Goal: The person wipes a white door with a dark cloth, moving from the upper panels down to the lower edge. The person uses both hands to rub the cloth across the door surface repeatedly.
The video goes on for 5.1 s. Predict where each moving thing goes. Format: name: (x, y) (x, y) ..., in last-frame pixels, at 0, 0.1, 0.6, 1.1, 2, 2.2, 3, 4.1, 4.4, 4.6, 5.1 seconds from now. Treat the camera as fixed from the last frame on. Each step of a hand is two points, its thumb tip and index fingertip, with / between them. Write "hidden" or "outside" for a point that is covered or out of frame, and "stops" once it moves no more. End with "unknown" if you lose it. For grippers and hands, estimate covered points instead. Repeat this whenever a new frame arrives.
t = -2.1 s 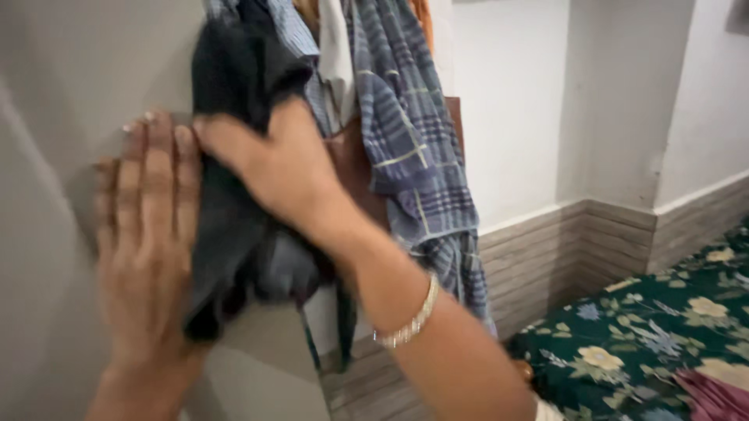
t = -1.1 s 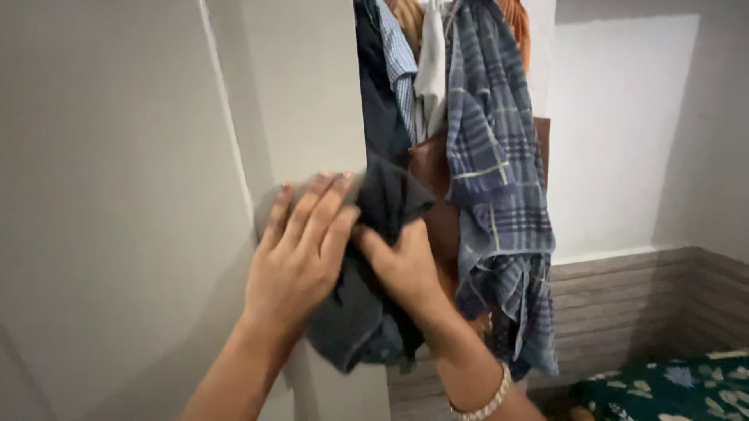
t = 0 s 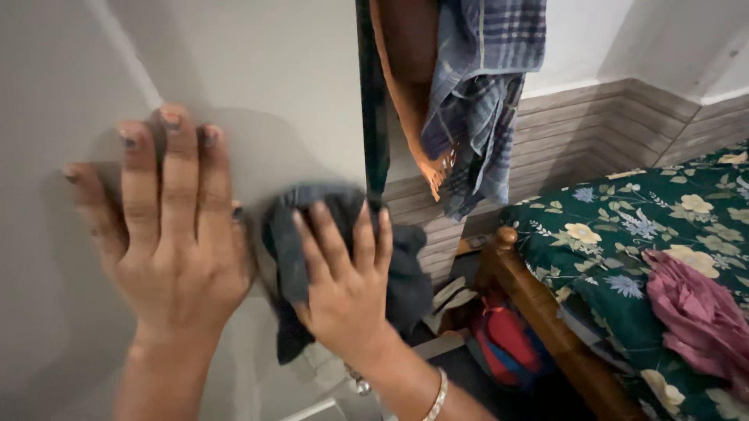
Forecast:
dark grey cloth: (342, 263) (334, 225) (345, 245) (336, 293) (318, 222) (305, 285) (121, 326) outside (126, 332) outside (109, 342)
left hand: (236, 204)/(208, 144) (250, 208)/(217, 151) (234, 229)/(195, 172) (217, 248)/(209, 192) (226, 266)/(207, 212) (196, 288)/(193, 231) outside outside outside outside outside
right hand: (288, 274)/(298, 209) (278, 238)/(295, 167) (288, 256)/(308, 188) (280, 293)/(297, 241) (260, 234)/(291, 173) (248, 286)/(272, 230) (75, 300)/(115, 242) outside (99, 301)/(138, 258) outside (63, 317)/(131, 258)

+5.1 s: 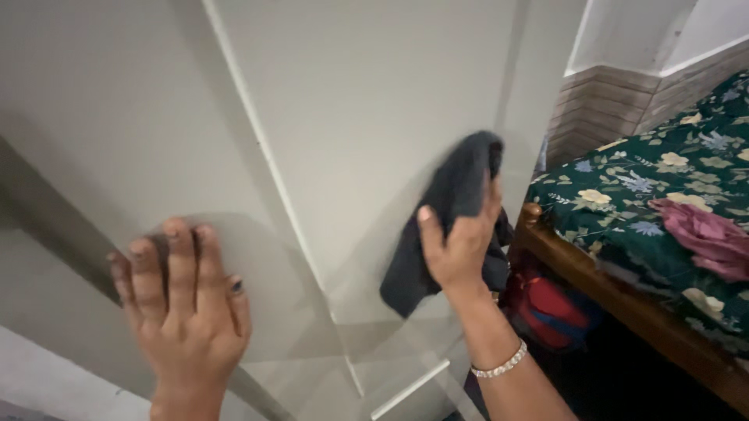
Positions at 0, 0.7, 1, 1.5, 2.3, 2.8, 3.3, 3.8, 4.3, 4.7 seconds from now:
dark grey cloth: (447, 222) (514, 188) (506, 227) (527, 206) (513, 206) (518, 210) (516, 200) (434, 236) (324, 303) (292, 289)
left hand: (229, 275)/(204, 227) (459, 185)/(463, 136) (473, 185)/(478, 139) (471, 183)/(474, 138) (473, 179)/(471, 137) (469, 181)/(476, 139) (468, 192)/(478, 151) (281, 229)/(286, 174) (245, 267)/(259, 208) (72, 290)/(77, 231)
right hand: (410, 213)/(455, 164) (491, 181)/(524, 143) (484, 213)/(514, 173) (498, 203)/(513, 166) (491, 199)/(508, 160) (488, 207)/(502, 164) (485, 199)/(498, 148) (387, 242)/(401, 184) (264, 314)/(276, 251) (224, 295)/(239, 234)

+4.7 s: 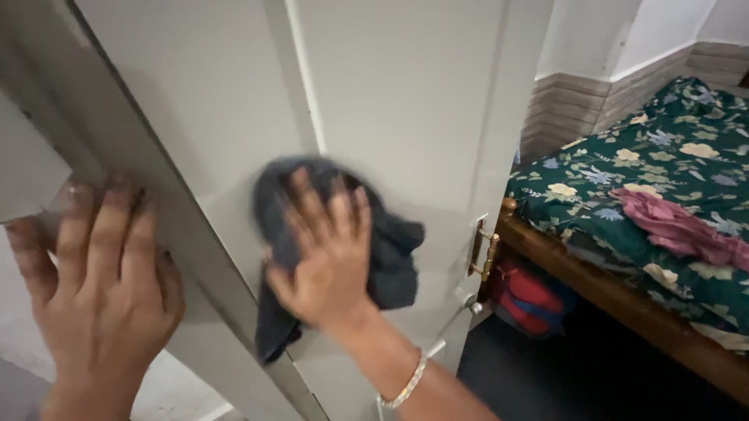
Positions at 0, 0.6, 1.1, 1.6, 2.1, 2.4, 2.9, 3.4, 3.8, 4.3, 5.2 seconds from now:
dark grey cloth: (331, 246) (234, 273) (165, 251) (270, 387) (293, 332) (356, 303) (396, 283) (393, 274) (477, 221) (494, 196) (383, 273)
left hand: (139, 253)/(142, 201) (64, 274)/(80, 242) outside (199, 299)/(197, 247) (209, 303)/(201, 266) (213, 313)/(204, 272) (349, 261)/(328, 213) (331, 265)/(320, 226) (355, 257)/(337, 218) (427, 220)/(435, 179) (306, 330)/(323, 289)
right hand: (271, 254)/(285, 199) (172, 273)/(121, 222) (94, 245)/(101, 174) (210, 398)/(217, 349) (252, 341)/(239, 312) (332, 298)/(345, 268) (378, 284)/(384, 248) (362, 275)/(368, 233) (473, 198)/(503, 171) (492, 173)/(512, 152) (342, 268)/(357, 229)

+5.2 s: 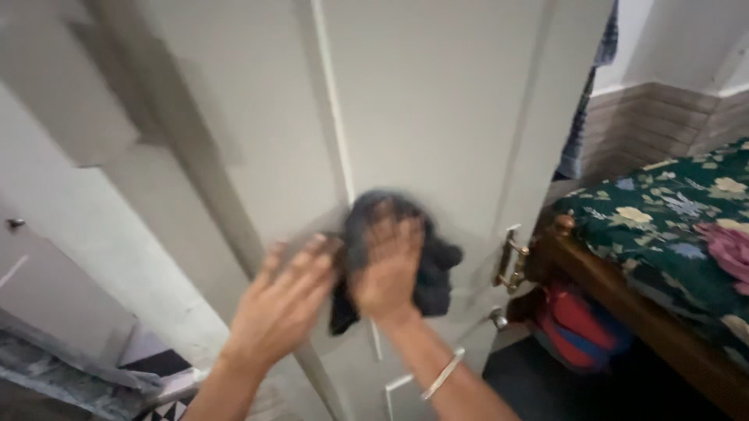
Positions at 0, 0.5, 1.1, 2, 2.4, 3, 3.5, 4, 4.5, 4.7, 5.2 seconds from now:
dark grey cloth: (392, 257) (308, 229) (420, 334) (420, 300) (465, 287) (458, 312) (450, 328) (450, 343) (424, 370) (415, 382) (412, 383)
left hand: (314, 295)/(334, 262) (251, 297)/(253, 262) (361, 344)/(376, 314) (368, 334)/(375, 308) (376, 330)/(387, 303) (399, 329)/(405, 302) (377, 352)/(386, 327) (369, 374)/(362, 358) (387, 375)/(377, 352) (388, 377)/(382, 353) (377, 383)/(374, 366)
right hand: (356, 246)/(373, 213) (259, 233)/(271, 186) (426, 318)/(434, 316) (395, 298)/(428, 268) (459, 269)/(490, 254) (448, 301)/(475, 284) (440, 319)/(475, 303) (434, 341)/(460, 320) (404, 373)/(418, 353) (396, 380)/(405, 360) (389, 379)/(396, 365)

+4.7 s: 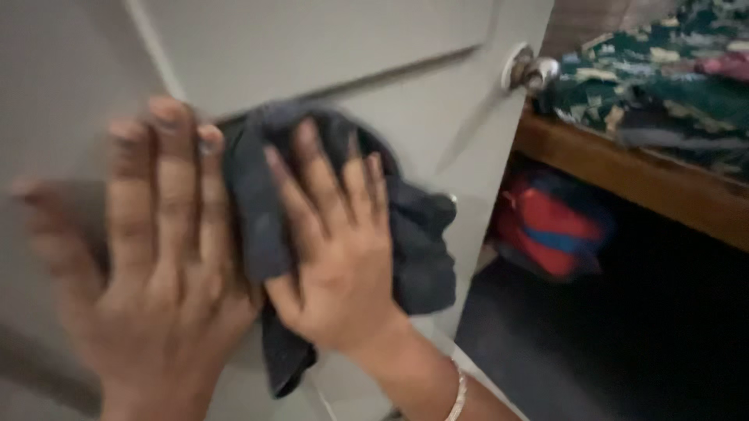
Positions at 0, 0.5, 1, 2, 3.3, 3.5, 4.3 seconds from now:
dark grey cloth: (334, 228) (323, 216) (245, 279) outside (466, 164) (483, 140) (473, 143)
left hand: (236, 225)/(199, 140) (191, 251)/(146, 159) (18, 254)/outside outside (362, 180)/(357, 86) (366, 180)/(359, 85) (352, 190)/(351, 111)
right hand: (270, 238)/(288, 152) (237, 226)/(229, 112) (174, 307)/(87, 212) unknown

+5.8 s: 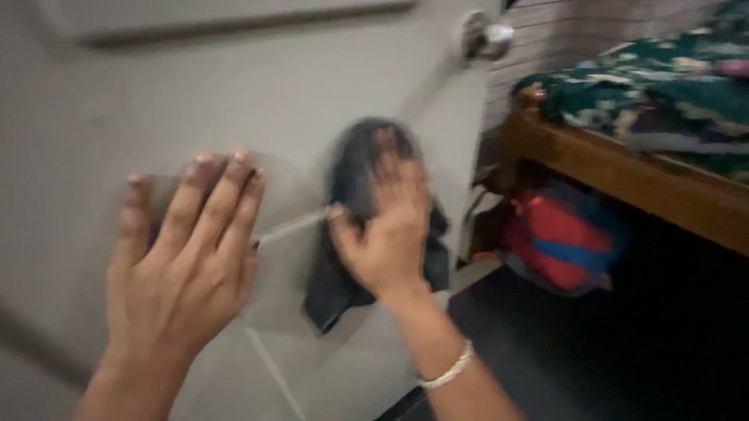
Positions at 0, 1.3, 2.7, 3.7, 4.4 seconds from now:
dark grey cloth: (374, 222) (188, 382) (377, 247) (409, 293) (410, 339)
left hand: (246, 225)/(251, 168) outside (313, 261)/(308, 208) (369, 266)/(360, 213) (388, 326)/(403, 288)
right hand: (339, 207)/(378, 146) outside/(47, 392) (345, 243)/(372, 196) (424, 256)/(438, 253) (422, 314)/(425, 309)

